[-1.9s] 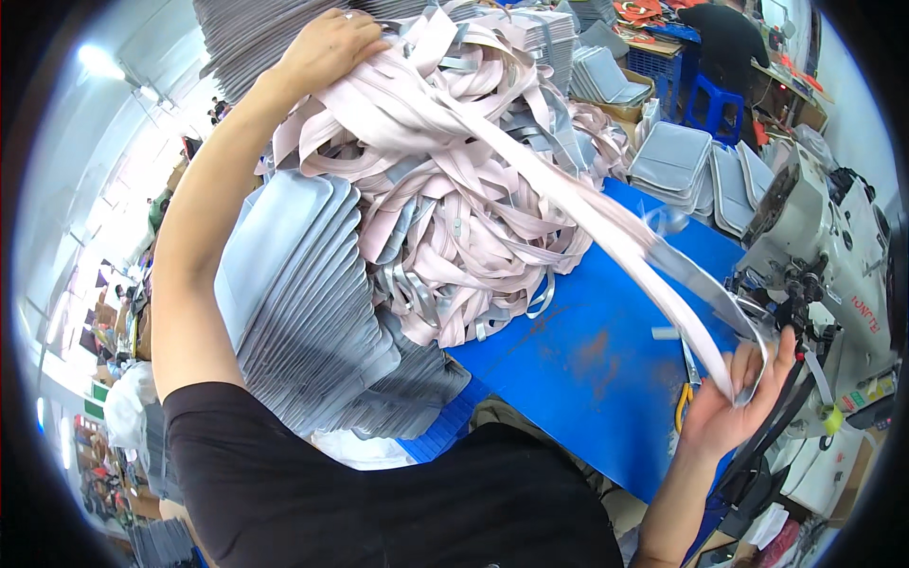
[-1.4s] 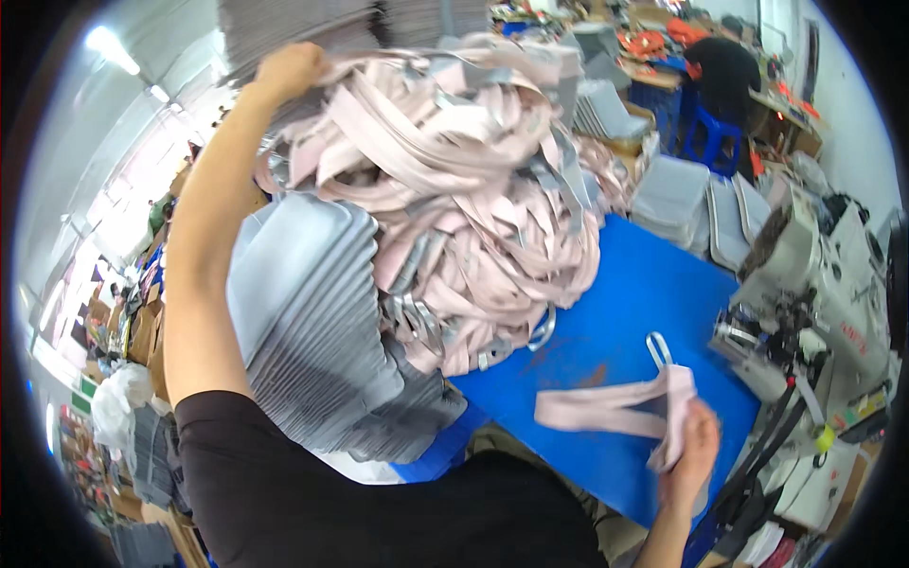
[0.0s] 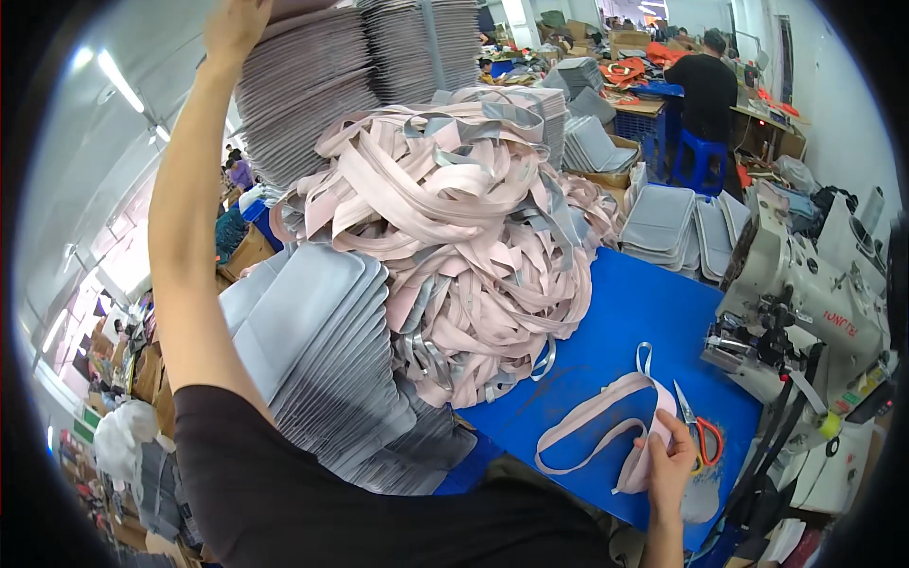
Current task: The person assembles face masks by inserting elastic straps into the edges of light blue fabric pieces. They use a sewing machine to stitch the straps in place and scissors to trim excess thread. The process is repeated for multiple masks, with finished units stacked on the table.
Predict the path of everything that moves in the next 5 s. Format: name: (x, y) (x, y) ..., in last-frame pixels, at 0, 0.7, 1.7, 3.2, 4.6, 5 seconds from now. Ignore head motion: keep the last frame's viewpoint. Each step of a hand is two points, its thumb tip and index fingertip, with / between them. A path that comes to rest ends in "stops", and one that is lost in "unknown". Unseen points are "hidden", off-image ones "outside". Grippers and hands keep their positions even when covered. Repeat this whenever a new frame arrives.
pink zipper strap loop: (628, 412) hidden (658, 388) (677, 386) hidden hidden
blue-grey mesh pocket panel with pink back: (291, 11) (636, 420) (620, 423) (630, 409) (663, 371) (674, 348)
left hand: outside (677, 507)/(686, 492) (639, 367)/(634, 350) (676, 361)/(667, 346) (709, 293)/(720, 277) (644, 395)/(690, 380)
right hand: (654, 437)/(660, 414) (685, 428)/(674, 420) (661, 434)/(670, 438) (663, 438)/(662, 437) (714, 364)/(706, 361) (718, 360)/(709, 355)

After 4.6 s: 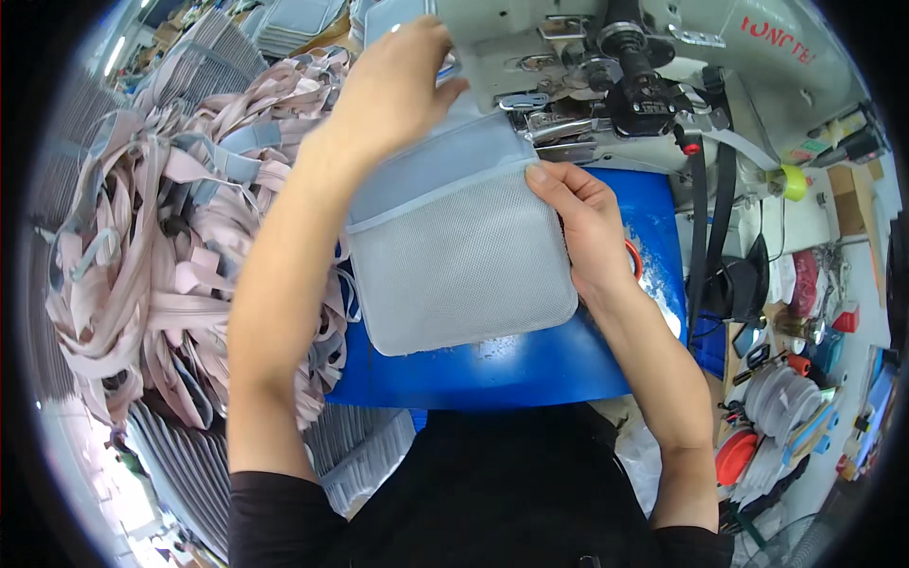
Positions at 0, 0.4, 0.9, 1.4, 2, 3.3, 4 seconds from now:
pink zipper strap loop: hidden hidden (526, 277) (512, 246) hidden (509, 224) (540, 188)
blue-grey mesh pocket panel with pink back: (457, 234) (446, 196) (431, 162) (385, 100) (394, 225) (389, 109) (484, 262)
left hand: (456, 81)/(459, 49) (452, 287)/(501, 232) (425, 250)/(511, 213) (431, 168)/(484, 138) (526, 210)/(532, 176) (449, 173)/(484, 140) (518, 324)/(540, 242)
right hand: (532, 175)/(520, 173) (537, 164)/(519, 161) (538, 210)/(522, 192) (521, 169)/(513, 160) (523, 172)/(512, 160) (520, 169)/(508, 163) (526, 193)/(515, 170)

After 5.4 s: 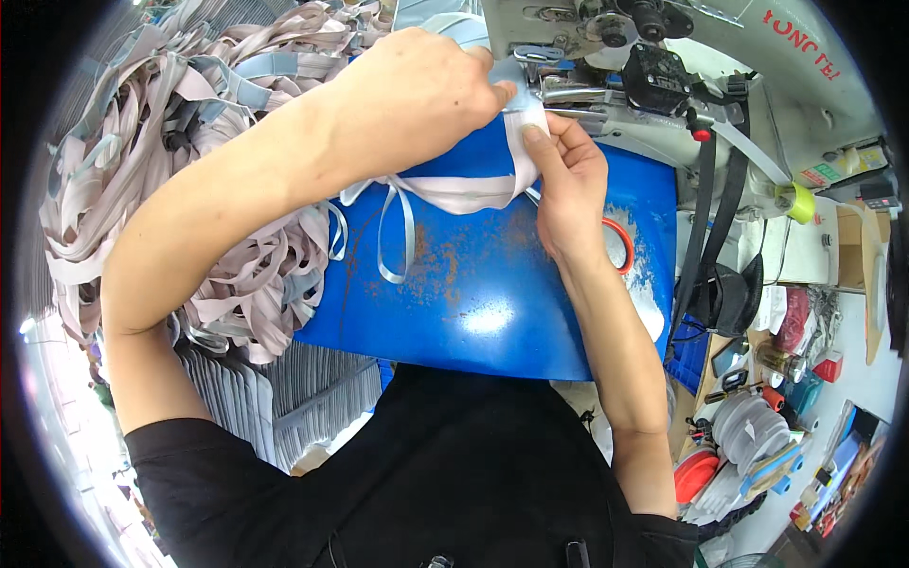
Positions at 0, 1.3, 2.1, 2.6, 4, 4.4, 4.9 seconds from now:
pink zipper strap loop: (490, 185) (494, 226) (546, 177) (510, 149) hidden hidden hidden
blue-grey mesh pocket panel with pink back: (454, 35) (472, 132) (438, 142) (432, 77) (433, 191) (455, 210) (481, 229)
left hand: (457, 100)/(511, 81) (429, 210)/(474, 164) (508, 222)/(549, 201) (502, 131)/(531, 101) (493, 135)/(519, 102) (527, 148)/(525, 125) (505, 186)/(540, 150)
right hand: (531, 129)/(524, 118) (494, 191)/(522, 190) (536, 203)/(528, 173) (533, 115)/(530, 112) (531, 119)/(530, 121) (533, 122)/(526, 127) (536, 172)/(528, 152)

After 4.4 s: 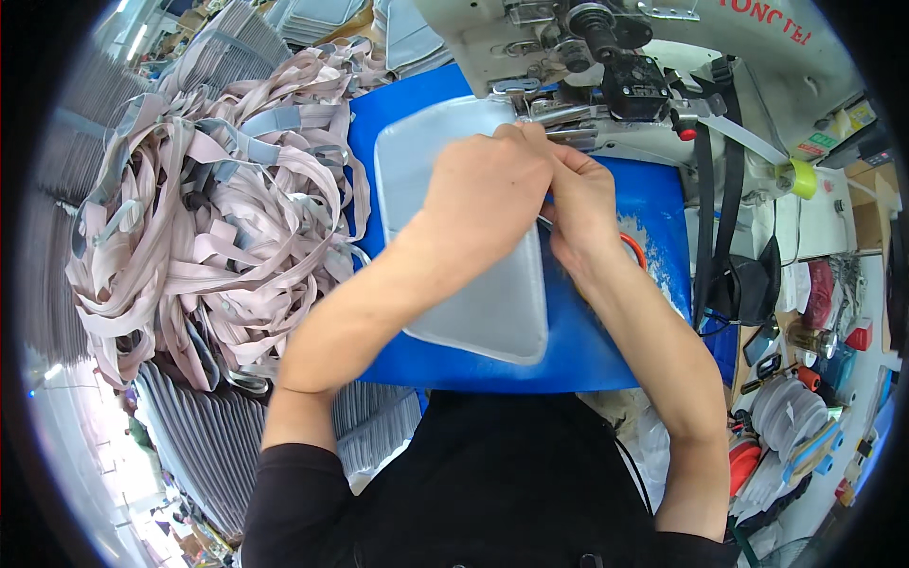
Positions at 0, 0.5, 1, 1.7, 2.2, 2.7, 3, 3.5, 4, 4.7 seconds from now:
pink zipper strap loop: hidden hidden hidden hidden hidden (496, 204) (494, 200) (476, 215) (485, 227) hidden
blue-grey mesh pocket panel with pink back: (466, 241) (492, 255) (484, 215) (457, 209) (447, 206) (429, 125) (435, 120) (421, 161) (430, 167) (406, 242)
scissors with red and yellow handles: (604, 248) (604, 248) (604, 248) (604, 248) (604, 248) (604, 248) (604, 248) (604, 248) (581, 267) (614, 254)
left hand: (524, 173)/(518, 152) (508, 214)/(535, 174) (415, 171)/(406, 128) (369, 217)/(355, 171) (356, 200)/(344, 155) (348, 107)/(332, 81) (359, 117)/(369, 101) (380, 195)/(364, 179) (382, 195)/(377, 178) (390, 340)/(381, 301)
right hand: (526, 147)/(521, 151) (536, 195)/(527, 176) (534, 144)/(516, 144) (658, 134)/(626, 142) (552, 220)/(531, 192) (603, 164)/(598, 134) unknown

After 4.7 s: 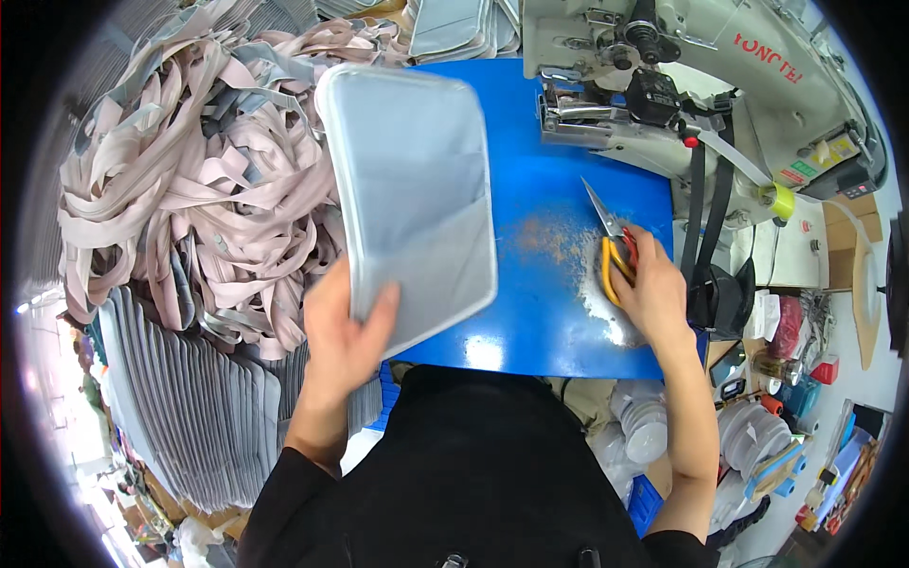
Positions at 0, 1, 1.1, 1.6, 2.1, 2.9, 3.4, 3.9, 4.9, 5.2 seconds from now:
pink zipper strap loop: hidden (423, 350) (423, 350) (423, 350) (423, 350) (423, 350) (463, 225) (503, 268) hidden hidden
blue-grey mesh pocket panel with pink back: (415, 206) (465, 297) (456, 310) (456, 310) (456, 310) (456, 310) (463, 224) (495, 269) hidden hidden
plain light blue fabric panel: hidden (112, 376) (106, 383) (123, 371) (467, 211) (462, 316) (455, 307) (463, 341) (457, 246) (456, 216)
left hand: (391, 293)/(390, 250) (137, 395)/(130, 388) (132, 409)/(124, 399) (158, 422)/(134, 400) (346, 329)/(303, 280) (402, 239)/(395, 239) (396, 228)/(397, 220) (418, 290)/(385, 289) (479, 115)/(452, 106) (513, 86)/(500, 79)
right hand: (617, 270)/(632, 232) (497, 210)/(493, 185) (481, 221)/(475, 187) (358, 388)/(333, 319) (535, 169)/(536, 137) (498, 259)/(520, 263) (518, 255)/(522, 246) (562, 300)/(584, 292) (552, 240)/(552, 236) (543, 187)/(535, 193)

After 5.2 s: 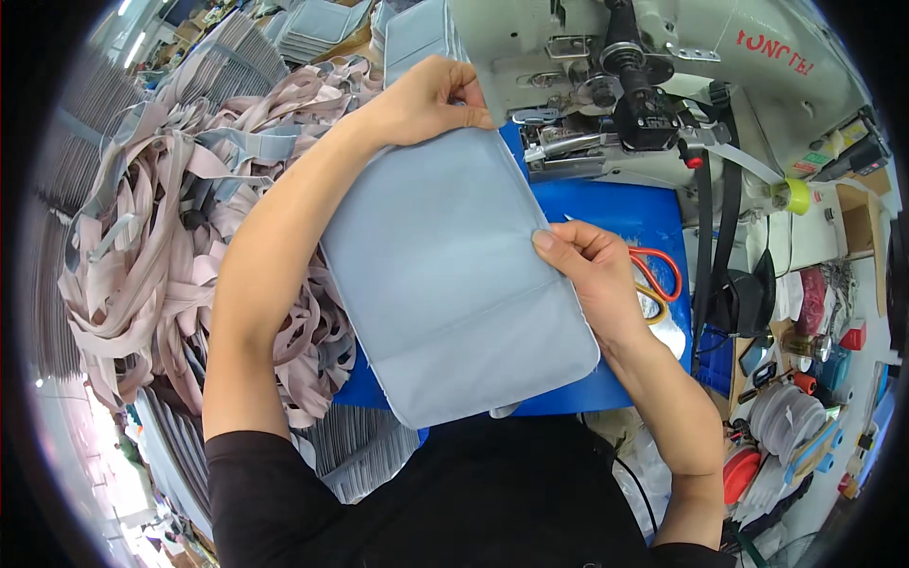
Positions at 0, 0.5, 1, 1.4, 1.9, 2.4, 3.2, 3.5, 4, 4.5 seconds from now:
pink zipper strap loop: hidden hidden hidden (534, 231) (513, 210) (496, 193) (491, 200) (409, 217) (498, 252) (515, 247)
blue-grey mesh pocket panel with pink back: hidden hidden hidden (524, 300) (511, 254) (500, 218) (485, 227) (463, 246) (463, 266) (486, 264)
plain light blue fabric panel: (454, 277) (461, 237) (482, 225) (457, 165) (448, 150) (446, 144) (426, 142) (432, 129) (466, 130) (390, 116)
left hand: (492, 121)/(477, 113) (523, 79)/(543, 62) (501, 158)/(485, 116) (496, 236)/(498, 229) (523, 221)/(536, 215) (503, 210)/(490, 177) (457, 240)/(457, 230) (531, 272)/(532, 265) (407, 147)/(498, 142) (450, 187)/(498, 157)
right hand: (540, 235)/(534, 240) (541, 190)/(531, 195) (549, 180)/(538, 177) (530, 235)/(537, 232) (536, 203)/(526, 192) (527, 156)/(523, 160) (518, 159)/(520, 166) (515, 177)/(513, 179) (524, 190)/(520, 170) (531, 176)/(528, 163)

